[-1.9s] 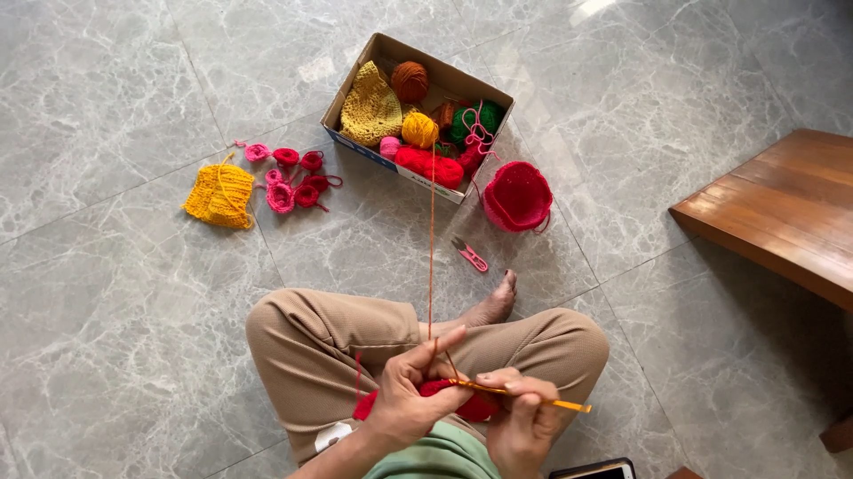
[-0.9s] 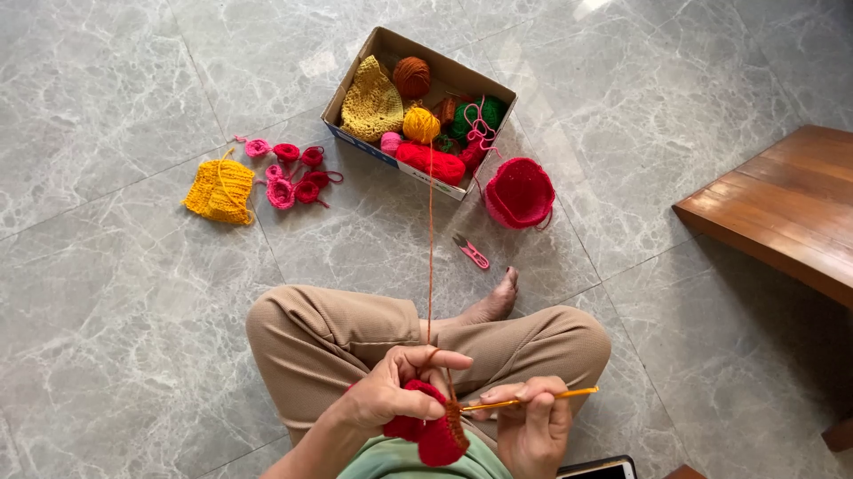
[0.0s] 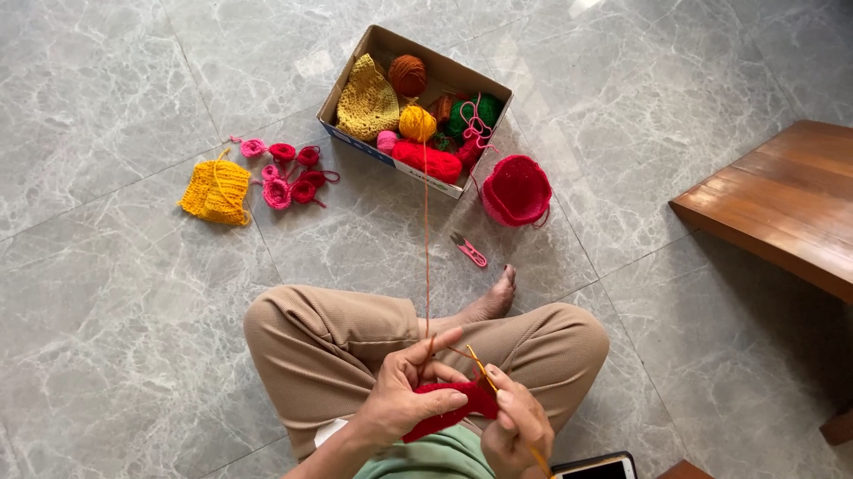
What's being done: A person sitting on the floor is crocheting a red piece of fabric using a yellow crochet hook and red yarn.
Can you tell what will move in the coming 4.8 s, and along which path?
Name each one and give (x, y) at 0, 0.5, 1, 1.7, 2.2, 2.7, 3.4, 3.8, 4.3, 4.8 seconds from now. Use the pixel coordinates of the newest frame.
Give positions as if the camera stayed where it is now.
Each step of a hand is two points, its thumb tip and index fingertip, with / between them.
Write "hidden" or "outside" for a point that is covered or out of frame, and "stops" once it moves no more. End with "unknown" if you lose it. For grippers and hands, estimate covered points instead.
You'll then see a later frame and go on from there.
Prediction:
yellow crochet hook: (509, 410) (521, 377) (499, 425) (507, 401) (488, 404) (536, 404) (526, 416) (522, 393) (515, 377) (521, 386)
red crocheted fabric piece: (450, 406) (454, 414) (446, 398) (457, 413) (448, 410) (433, 409) (436, 421) (427, 416) (460, 409) (456, 417)
left hand: (458, 403)/(460, 334) (450, 404)/(457, 349) (453, 390)/(442, 328) (465, 401)/(472, 348) (470, 398)/(453, 317) (449, 402)/(457, 340) (445, 413)/(467, 338) (448, 414)/(471, 358) (454, 401)/(450, 329) (456, 405)/(461, 341)
right hand: (505, 413)/(505, 398) (537, 376)/(520, 372) (485, 419)/(491, 406) (501, 405)/(496, 390) (477, 402)/(481, 395) (552, 410)/(530, 399) (539, 432)/(521, 407) (544, 392)/(520, 390) (527, 375)/(510, 373) (541, 391)/(518, 380)

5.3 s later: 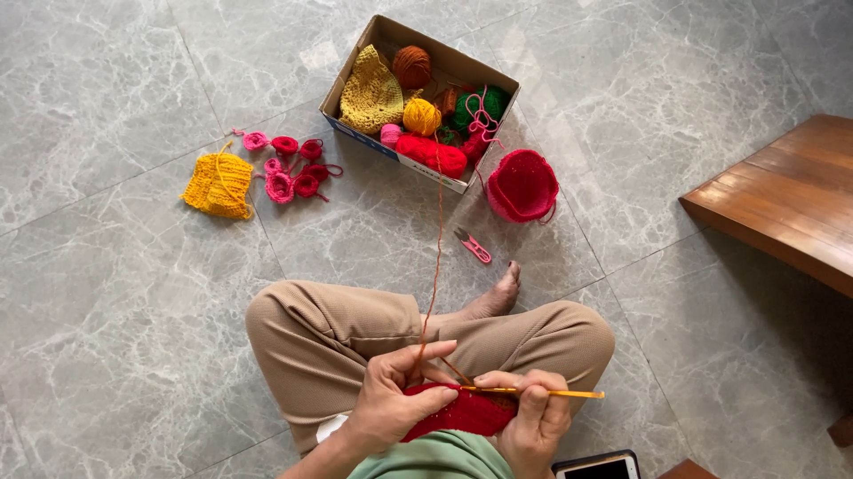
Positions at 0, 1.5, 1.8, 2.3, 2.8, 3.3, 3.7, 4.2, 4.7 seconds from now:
yellow crochet hook: (532, 391) (502, 408) (528, 398) (499, 398) (523, 402) (516, 381) (520, 383) (528, 387) (506, 408)
red crocheted fabric piece: (458, 411) (449, 411) (426, 404) (448, 416) (415, 417) (456, 409) (457, 409) (457, 412) (444, 420)
left hand: (450, 397)/(454, 346) (455, 403)/(460, 328) (445, 401)/(459, 351) (464, 402)/(462, 321) (420, 406)/(458, 349) (451, 402)/(458, 334) (455, 400)/(461, 336) (450, 397)/(456, 345) (458, 396)/(466, 335)
right hand: (540, 392)/(525, 383) (505, 424)/(497, 406) (546, 402)/(523, 392) (494, 408)/(490, 390) (544, 404)/(518, 398) (521, 381)/(505, 375) (538, 387)/(516, 377) (543, 389)/(524, 383) (504, 420)/(500, 400)

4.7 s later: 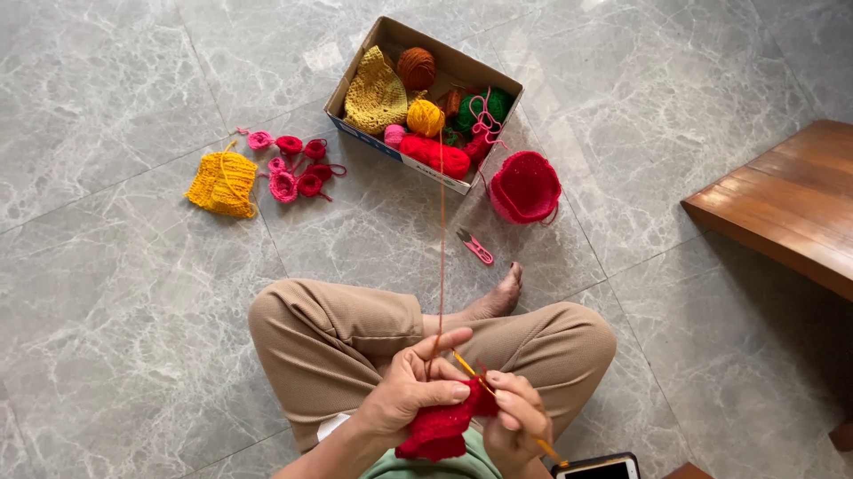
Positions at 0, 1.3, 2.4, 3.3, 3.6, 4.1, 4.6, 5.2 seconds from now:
yellow crochet hook: (508, 407) (533, 391) (525, 410) (523, 406) (538, 421) (509, 382) (503, 368) (567, 359)
red crocheted fabric piece: (445, 419) (434, 405) (437, 404) (459, 416) (458, 422) (458, 404) (462, 397) (547, 396)
left hand: (459, 395)/(468, 334) (451, 403)/(468, 358) (449, 400)/(459, 319) (470, 405)/(448, 306) (459, 393)/(461, 310) (475, 406)/(470, 322) (451, 372)/(458, 372) (526, 359)/(526, 365)
right hand: (506, 418)/(501, 399) (552, 392)/(529, 386) (536, 422)/(520, 405) (531, 416)/(515, 400) (545, 432)/(535, 411) (522, 392)/(504, 378) (492, 388)/(483, 371) (596, 412)/(601, 403)

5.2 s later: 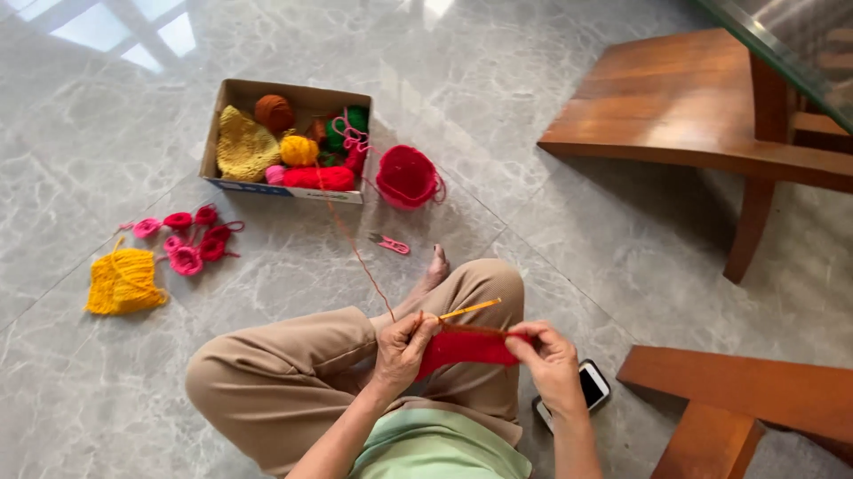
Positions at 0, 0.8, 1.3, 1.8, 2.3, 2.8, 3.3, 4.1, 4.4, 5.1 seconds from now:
yellow crochet hook: (468, 310) (473, 285) (483, 293) (398, 304) (408, 305) (427, 319) (414, 323) (432, 320) (430, 320) (425, 363)
red crocheted fabric piece: (465, 349) (461, 318) (476, 320) (352, 333) (372, 358) (409, 362) (403, 360) (419, 371) (420, 370) (386, 378)
left hand: (434, 324)/(438, 329) (447, 296)/(449, 299) (451, 302)/(452, 306) (359, 321)/(361, 324) (338, 313)/(354, 292) (329, 333)/(350, 341) (364, 358)/(360, 288) (361, 355)/(337, 378) (387, 402)/(364, 295) (388, 363)/(358, 300)
right hand: (512, 345)/(511, 336) (500, 303)/(517, 278) (526, 308)/(538, 290) (376, 316)/(367, 305) (399, 310)/(393, 308) (427, 318)/(420, 323) (414, 323)/(405, 327) (434, 319)/(426, 321) (433, 316)/(423, 320) (417, 363)/(409, 357)

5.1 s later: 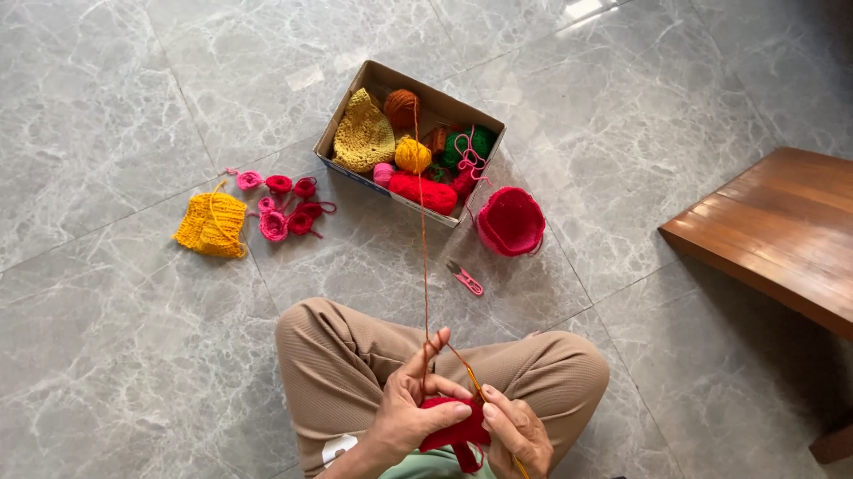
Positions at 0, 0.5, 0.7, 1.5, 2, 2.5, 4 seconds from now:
yellow crochet hook: (497, 423) (523, 396) (520, 394) (526, 413) (480, 421) (530, 444) (535, 414)
left hand: (465, 413)/(448, 333) (455, 418)/(458, 343) (445, 422)/(454, 357) (444, 416)/(453, 357) (460, 408)/(453, 343) (446, 405)/(453, 359) (451, 410)/(447, 377)
right hand: (486, 418)/(484, 412) (531, 400)/(514, 392) (530, 394)/(513, 391) (517, 414)/(508, 408) (465, 416)/(469, 411) (522, 447)/(517, 428) (542, 415)/(526, 408)

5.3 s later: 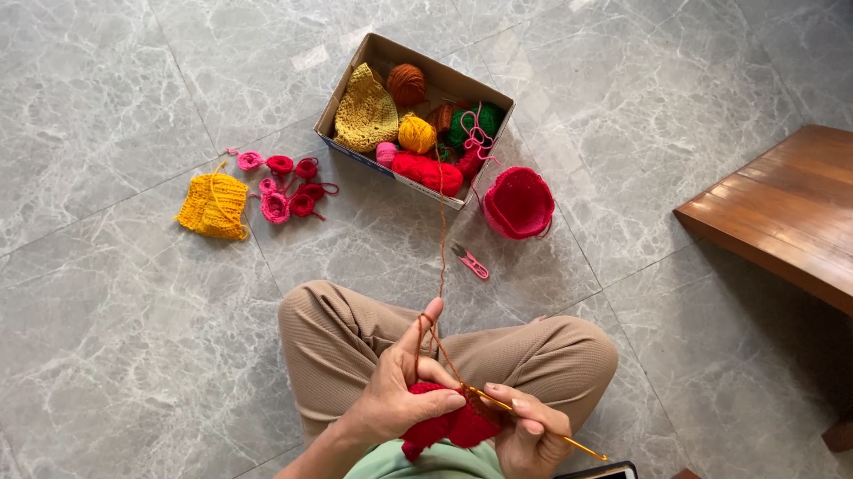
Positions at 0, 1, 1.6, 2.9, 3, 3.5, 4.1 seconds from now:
yellow crochet hook: (536, 423) (532, 428) (508, 398) (503, 394) (495, 394) (489, 394) (511, 374)
red crocheted fabric piece: (452, 419) (456, 427) (468, 429) (456, 407) (457, 407) (455, 400) (465, 407)
left hand: (458, 402)/(439, 303) (457, 410)/(439, 307) (477, 410)/(455, 315) (459, 378)/(436, 309) (464, 382)/(444, 314) (455, 364)/(436, 312) (458, 376)/(451, 325)
right hand: (534, 431)/(521, 410) (531, 440)/(519, 420) (509, 407)/(497, 394) (502, 403)/(498, 388) (486, 398)/(488, 390) (489, 411)/(493, 401) (521, 378)/(512, 366)

